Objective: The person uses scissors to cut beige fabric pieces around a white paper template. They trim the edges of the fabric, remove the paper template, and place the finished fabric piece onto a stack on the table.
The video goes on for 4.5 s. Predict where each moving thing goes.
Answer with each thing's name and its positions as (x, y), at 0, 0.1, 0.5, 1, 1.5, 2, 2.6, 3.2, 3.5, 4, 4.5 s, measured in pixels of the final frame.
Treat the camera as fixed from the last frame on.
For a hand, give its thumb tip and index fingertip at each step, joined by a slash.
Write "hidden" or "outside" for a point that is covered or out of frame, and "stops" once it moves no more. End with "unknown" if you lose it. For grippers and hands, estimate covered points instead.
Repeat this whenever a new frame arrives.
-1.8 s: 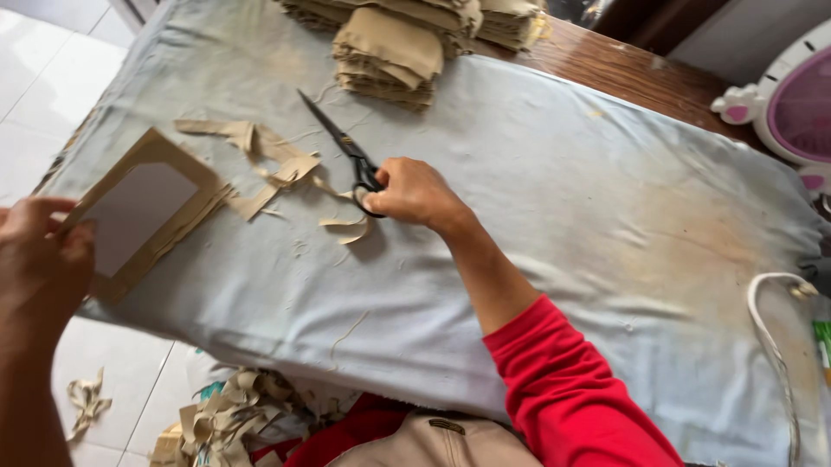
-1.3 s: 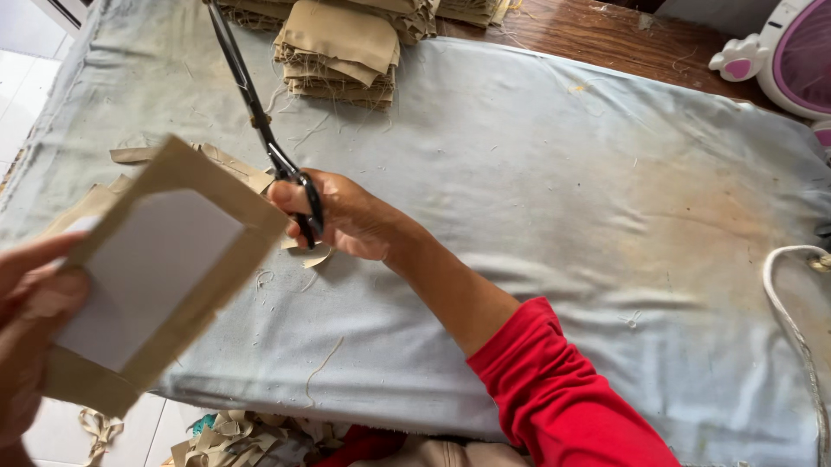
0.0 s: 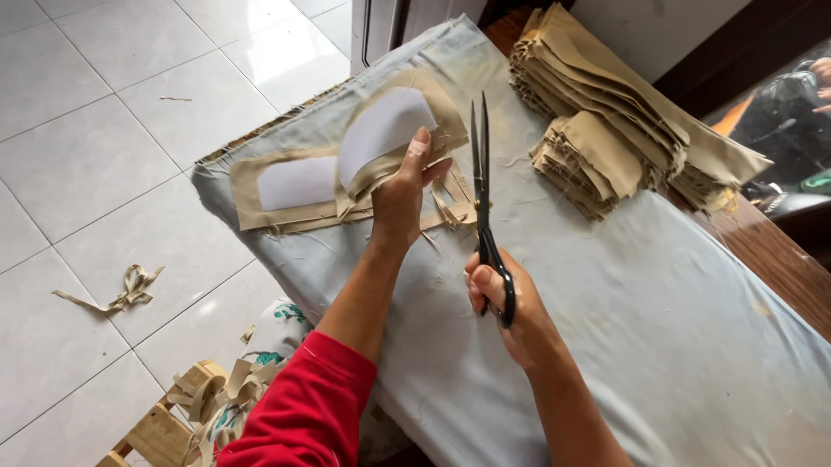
black tailor's scissors: (483, 214) (480, 220) (463, 231) (462, 234) (457, 236) (459, 238) (474, 232) (470, 234) (469, 231) (481, 228) (479, 231)
beige fabric piece with white template: (390, 136) (380, 131) (378, 132) (373, 141) (366, 144) (370, 142) (399, 148) (392, 142) stops
left hand: (423, 132)/(427, 126) (418, 133)/(416, 125) (416, 143)/(394, 124) (421, 151)/(395, 134) (419, 153)/(392, 140) (423, 157)/(407, 148) (453, 170)/(433, 154) (439, 149)/(415, 129) (424, 147)/(404, 127) (440, 164)/(417, 139) (436, 163)/(412, 136)
right hand: (477, 268)/(468, 267) (479, 272)/(466, 275) (462, 284)/(455, 288) (466, 279)/(454, 289) (460, 278)/(455, 294) (454, 281)/(458, 298) (467, 270)/(466, 292) (459, 277)/(467, 300) (462, 276)/(462, 292) (475, 268)/(474, 289) (475, 271)/(475, 291)

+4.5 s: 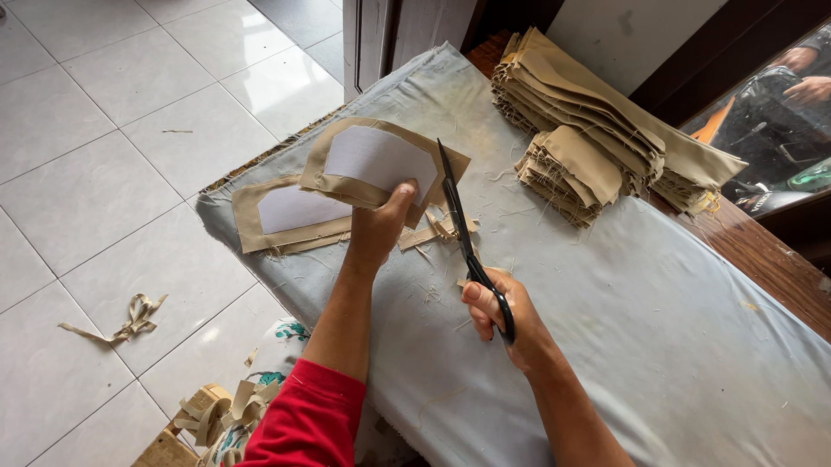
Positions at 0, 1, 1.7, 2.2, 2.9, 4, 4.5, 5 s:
black tailor's scissors: (465, 243) (462, 246) (468, 254) (472, 253) (471, 251) (482, 240) (480, 243) (489, 238)
beige fabric piece with white template: (380, 163) (376, 162) (392, 163) (397, 163) (400, 162) (433, 178) (431, 175) (446, 187)
left hand: (420, 181)/(398, 158) (413, 182)/(395, 158) (417, 182)/(399, 163) (423, 188)/(407, 166) (409, 171)/(331, 111) (436, 205)/(404, 128) (432, 203)/(404, 130) (445, 217)/(430, 140)
right hand: (463, 281)/(465, 300) (462, 288)/(469, 308) (471, 297)/(470, 308) (473, 293)/(474, 309) (472, 296)/(478, 312) (479, 290)/(484, 304) (472, 291)/(488, 313) (479, 283)/(485, 303)

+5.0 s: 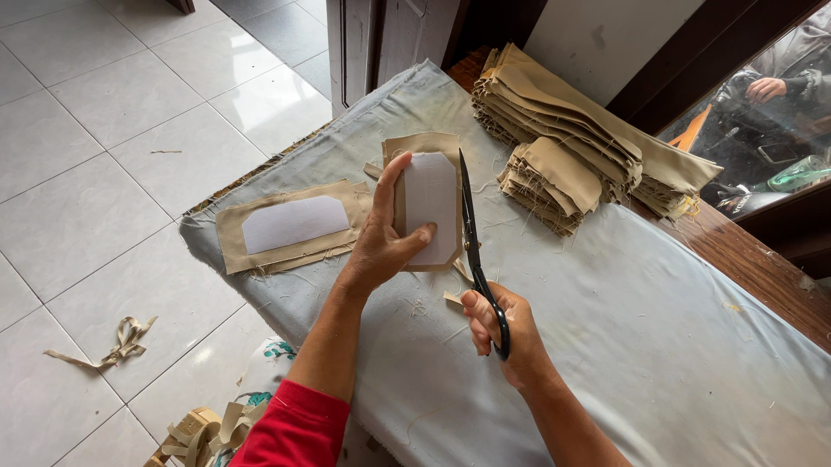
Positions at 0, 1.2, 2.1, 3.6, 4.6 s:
black tailor's scissors: (473, 250) (485, 250) (484, 261) (481, 265) (489, 259)
beige fabric piece with white template: (427, 202) (424, 216) (409, 235) (412, 243) (403, 220)
left hand: (428, 232)/(410, 157) (412, 241)/(417, 167) (417, 205)/(409, 209) (420, 214)/(415, 215) (384, 183)/(396, 177)
right hand: (464, 296)/(472, 315) (487, 296)/(489, 314) (499, 320)/(504, 325) (491, 325)/(507, 327) (495, 310)/(504, 321)

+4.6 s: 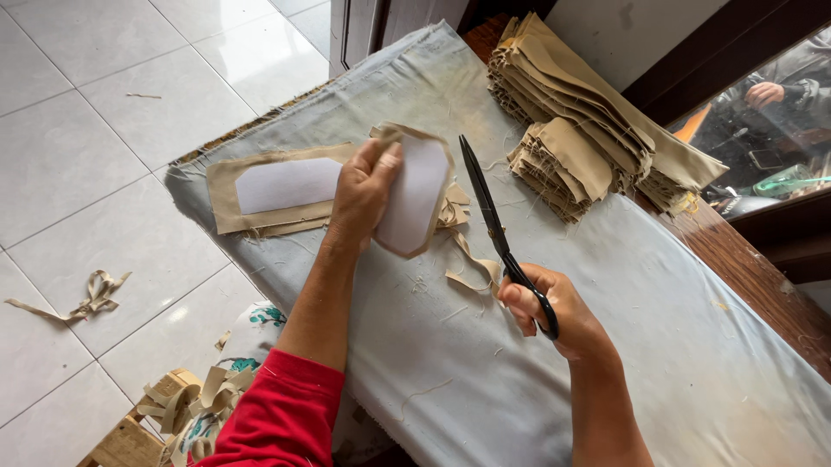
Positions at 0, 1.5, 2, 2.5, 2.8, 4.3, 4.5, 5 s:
black tailor's scissors: (499, 237) (472, 251) (470, 250) (468, 250) stops
beige fabric piece with white template: (412, 189) (361, 125) (361, 123) (379, 102) (384, 125) (377, 120) (379, 130) (380, 119)
left hand: (396, 147)/(408, 142) (385, 155)/(377, 137) (384, 154)/(377, 136) (380, 143)/(366, 129) (376, 135)/(373, 119) (385, 144)/(375, 132) (368, 136)/(362, 127) (373, 136)/(382, 122)
right hand: (501, 290)/(508, 302) (483, 308)/(504, 320) (482, 306)/(504, 320) (476, 307)/(490, 314) (475, 306)/(489, 314) (471, 303)/(490, 317) (476, 300)/(493, 315) (473, 302)/(483, 310)

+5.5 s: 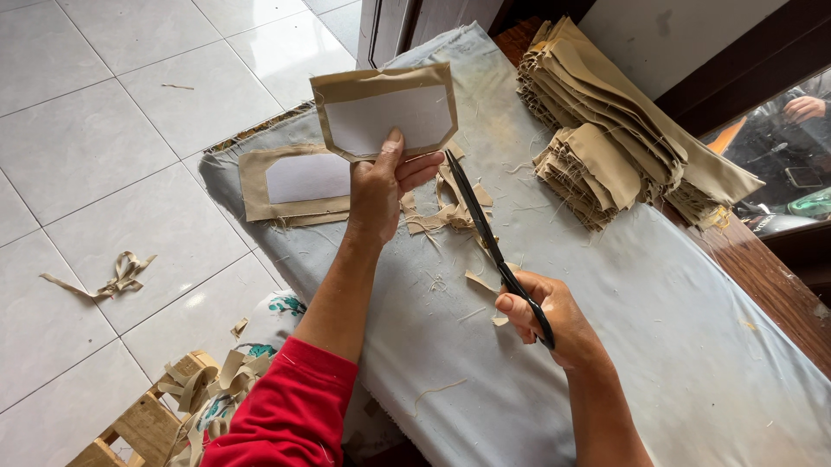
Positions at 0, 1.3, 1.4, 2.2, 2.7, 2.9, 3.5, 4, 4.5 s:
black tailor's scissors: (492, 245) (483, 248) (476, 255) (485, 250) (485, 248) (486, 250) (534, 248) (607, 281) (607, 281)
beige fabric piece with white template: (386, 114) (399, 121) (382, 121) (380, 113) (383, 113) (383, 114) (465, 136) (489, 213) (496, 203)
left hand: (399, 133)/(408, 131) (418, 135)/(411, 126) (403, 130)/(396, 116) (406, 134)/(395, 127) (408, 134)/(398, 130) (409, 132)/(401, 129) (448, 166)/(446, 143) (467, 187)/(465, 147) (475, 194)/(476, 161)
right hand: (496, 299)/(507, 312) (485, 304)/(506, 318) (481, 312)/(498, 320) (490, 303)/(504, 314) (488, 300)/(506, 315) (488, 299)/(507, 318) (531, 310)/(545, 286) (512, 195)/(507, 199) (524, 188)/(515, 194)

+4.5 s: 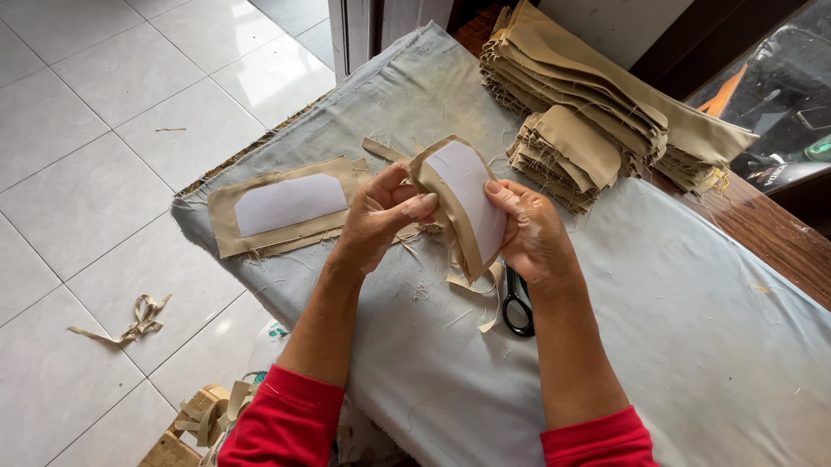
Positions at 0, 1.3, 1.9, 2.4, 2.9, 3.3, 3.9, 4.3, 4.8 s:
beige fabric piece with white template: (462, 205) (441, 212) (427, 221) (445, 219) (406, 201) (395, 201) (419, 188) (372, 198) (439, 217)
left hand: (435, 200)/(434, 167) (446, 199)/(445, 188) (443, 196)/(435, 194) (442, 220)/(434, 212) (395, 185)/(386, 189) (400, 201)/(391, 189) (437, 228)/(426, 181) (408, 194)/(392, 171) (414, 194)/(413, 185)
right hand: (491, 185)/(484, 191) (471, 185)/(472, 167) (471, 185)/(450, 174) (472, 183)/(459, 192) (407, 235)/(406, 239) (413, 244)/(419, 227) (454, 204)/(463, 204) (402, 231)/(408, 233) (471, 199)/(463, 205)

